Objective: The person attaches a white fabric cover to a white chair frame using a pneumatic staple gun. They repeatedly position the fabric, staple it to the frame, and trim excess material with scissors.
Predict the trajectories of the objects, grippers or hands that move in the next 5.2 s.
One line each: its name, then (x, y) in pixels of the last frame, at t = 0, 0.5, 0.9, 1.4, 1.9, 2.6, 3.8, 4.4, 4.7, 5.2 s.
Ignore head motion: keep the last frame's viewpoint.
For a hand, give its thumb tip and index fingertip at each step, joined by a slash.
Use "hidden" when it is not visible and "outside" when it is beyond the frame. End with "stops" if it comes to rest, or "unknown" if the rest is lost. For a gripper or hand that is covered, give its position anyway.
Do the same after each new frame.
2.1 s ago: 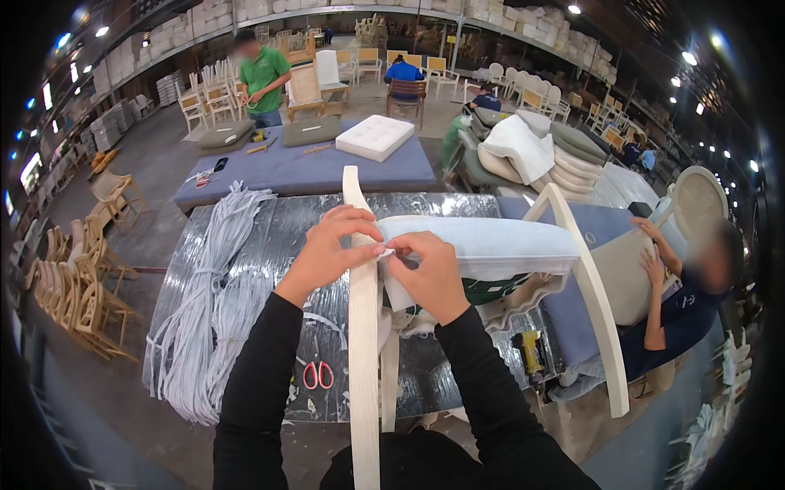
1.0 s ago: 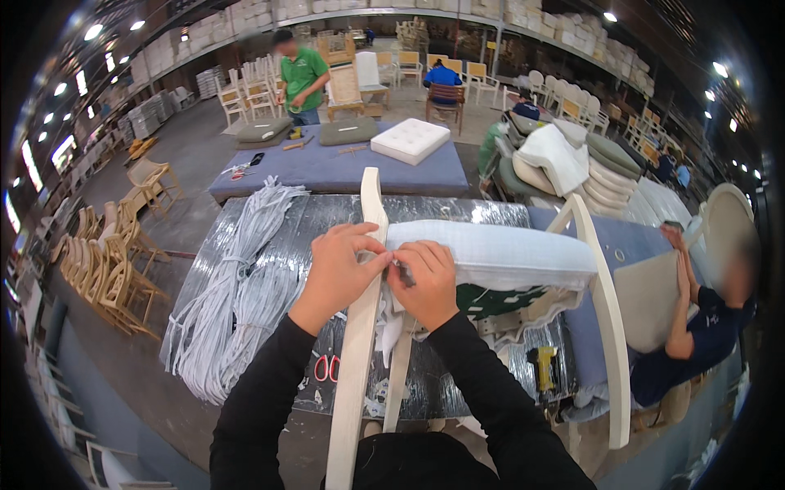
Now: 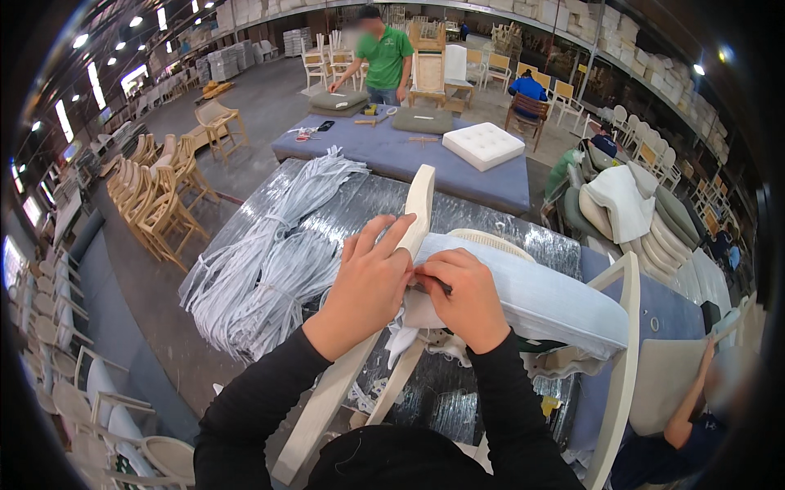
yellow pneumatic staple gun: (551, 405) (551, 405) (551, 405) (551, 405) (529, 401) (479, 387) (439, 337) (393, 357) (377, 360) (384, 343)
left hand: (404, 279)/(401, 273) (409, 281)/(411, 237) (401, 278)/(406, 227) (384, 264)/(393, 205) (375, 265)/(381, 217) (412, 268)/(413, 219) (423, 245)/(444, 223) (419, 263)/(449, 243) (416, 246)/(446, 240) (417, 250)/(443, 238)
right hand: (430, 281)/(423, 275) (429, 283)/(423, 272) (425, 286)/(418, 274) (444, 352)/(453, 340) (522, 432)/(537, 421) (464, 384)/(464, 370) (404, 326)/(425, 317) (371, 340)/(405, 323) (368, 345)/(395, 324) (363, 339)/(397, 318)

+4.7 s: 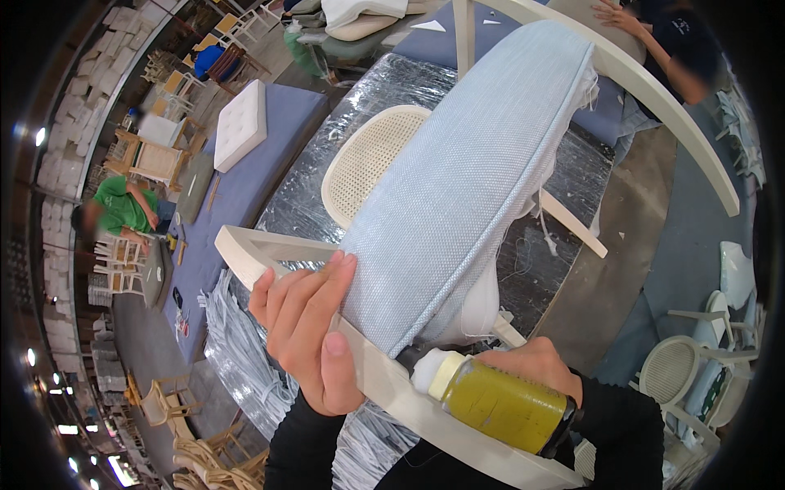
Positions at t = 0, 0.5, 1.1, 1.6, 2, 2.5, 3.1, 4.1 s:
yellow pneumatic staple gun: (497, 399) (479, 389) (486, 386) (485, 389) (484, 392) (486, 402) (531, 349) (560, 360)
left hand: (346, 335)/(342, 260) (351, 323)/(338, 262) (391, 311)/(349, 219) (387, 313)/(351, 216) (383, 320)/(335, 228) (386, 339)/(346, 237) (385, 335)/(372, 251) (418, 300)/(366, 229)
right hand: (475, 411)/(453, 364) (470, 423)/(447, 364) (466, 407)/(466, 346) (466, 401)/(467, 345) (463, 398)/(460, 352) (465, 405)/(460, 359) (495, 358)/(496, 336) (563, 379)/(567, 351)

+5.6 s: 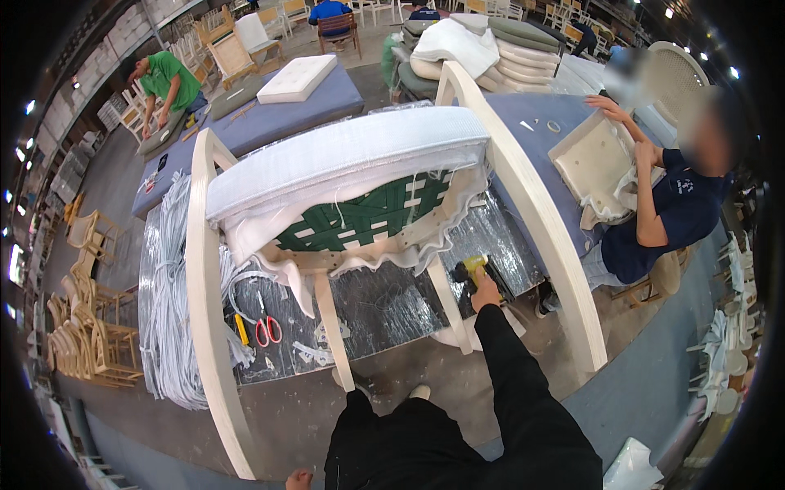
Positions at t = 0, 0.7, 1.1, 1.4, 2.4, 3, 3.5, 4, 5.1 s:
white wooden armchair with pale upholstered seat: (350, 196) (350, 196) (347, 196) (325, 197) (274, 176) (315, 183) (315, 203) (327, 191) (327, 191)
left hand: (310, 472)/(307, 469) (290, 452)/(288, 450) (343, 383)/(345, 380) (360, 364)/(367, 364) (202, 344)/(203, 355) (384, 189)/(373, 138) (215, 207)/(219, 192) (289, 309)/(267, 258) (255, 329)/(252, 319)
right hand: (474, 291)/(478, 269) outside outside/(282, 475) (224, 330)/(246, 295) (423, 186)/(380, 178) (466, 189)/(415, 180) (480, 181)/(426, 172) (246, 248)/(236, 226) (315, 316)/(295, 308)

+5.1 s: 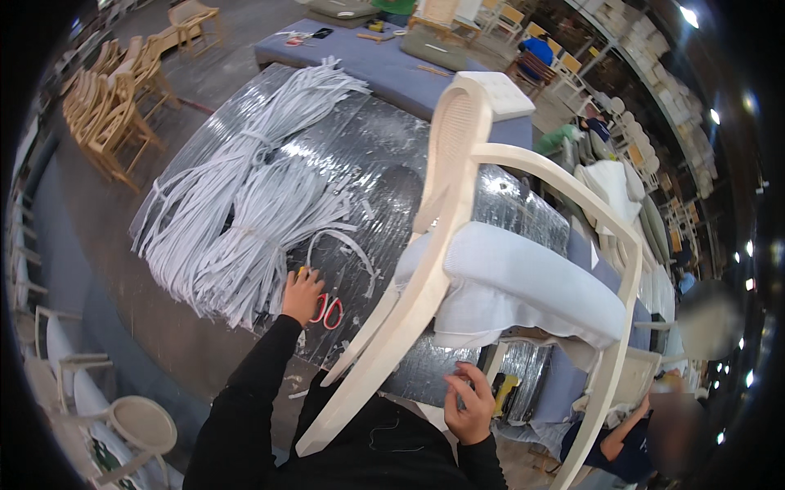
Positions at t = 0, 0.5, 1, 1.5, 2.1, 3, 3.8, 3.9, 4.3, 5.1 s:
yellow pneumatic staple gun: (503, 392) (503, 392) (503, 392) (503, 392) (503, 392) (503, 392) (504, 392) (502, 391) (498, 389) (560, 376)
pale fabric piping strip: (336, 234) (374, 264) (440, 348) (351, 252) (405, 321) (423, 365) (506, 277) (508, 277) (509, 264) (515, 245)
left hand: (315, 292)/(320, 281) (409, 291)/(418, 264) (509, 378)/(526, 364) (443, 212)/(403, 186) (411, 358)/(418, 341) (483, 392)/(486, 383) (600, 334)/(603, 330) (601, 333)/(604, 329) stops
right hand: (450, 388)/(446, 376) (473, 375)/(480, 360) (549, 387)/(549, 367) (458, 406)/(461, 354) (437, 352)/(443, 335) (489, 387)/(497, 376) (488, 390)/(499, 386) (485, 392)/(498, 388) (488, 392)/(504, 389) (554, 357)/(568, 351)

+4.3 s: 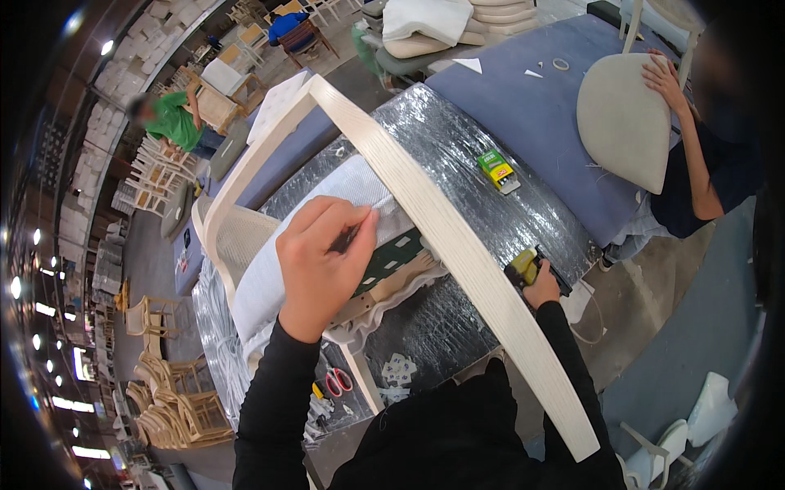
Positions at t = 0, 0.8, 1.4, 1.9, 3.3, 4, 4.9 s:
yellow pneumatic staple gun: (532, 271) (431, 294) (420, 281) (417, 273) (359, 345) (340, 315) (362, 327)
pale fabric piping strip: (356, 225) (344, 240) (344, 231) (344, 220) hidden hidden (308, 288)
left hand: (364, 220)/(361, 219) (367, 214)/(357, 217) (370, 210)/(362, 213) (369, 207)/(356, 206) (306, 214)/(308, 196) (303, 216)/(311, 207) (290, 223)/(295, 212)
right hand: (526, 285)/(538, 263) (401, 283)/(414, 253) (393, 264)/(406, 236) (395, 264)/(407, 237) (374, 297)/(343, 290) (377, 268)/(352, 260) (392, 280)/(353, 276)

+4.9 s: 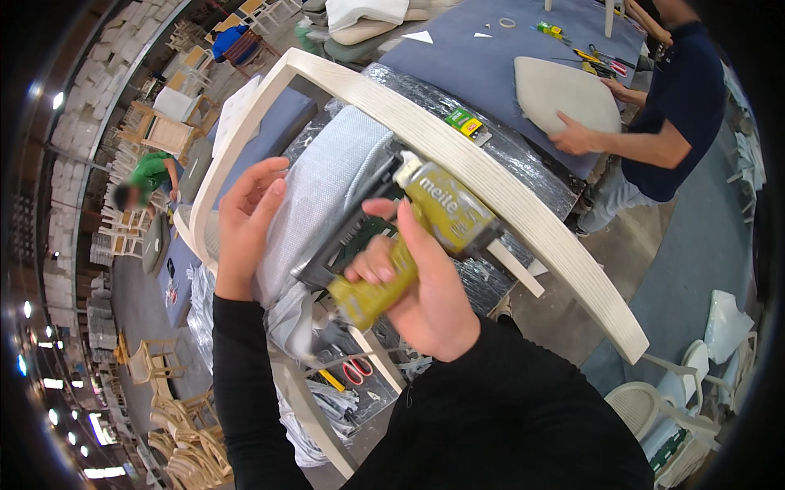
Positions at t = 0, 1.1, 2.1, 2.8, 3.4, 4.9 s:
yellow pneumatic staple gun: (399, 239) (420, 226) (420, 239) (424, 241) (527, 290) (498, 332)
pale fabric piping strip: (321, 233) (319, 214) (315, 230) (320, 236) (356, 263) (342, 276)
left hand: (286, 184)/(288, 174) (353, 183)/(326, 207) (349, 195)/(321, 215) (348, 201)/(321, 221) (229, 400)/(227, 403) (309, 334)/(298, 326)
right hand: (410, 203)/(366, 212) (403, 248)/(409, 195) (401, 257)/(403, 208) (418, 259)/(411, 224) (521, 302)/(529, 294) (497, 345)/(502, 329)

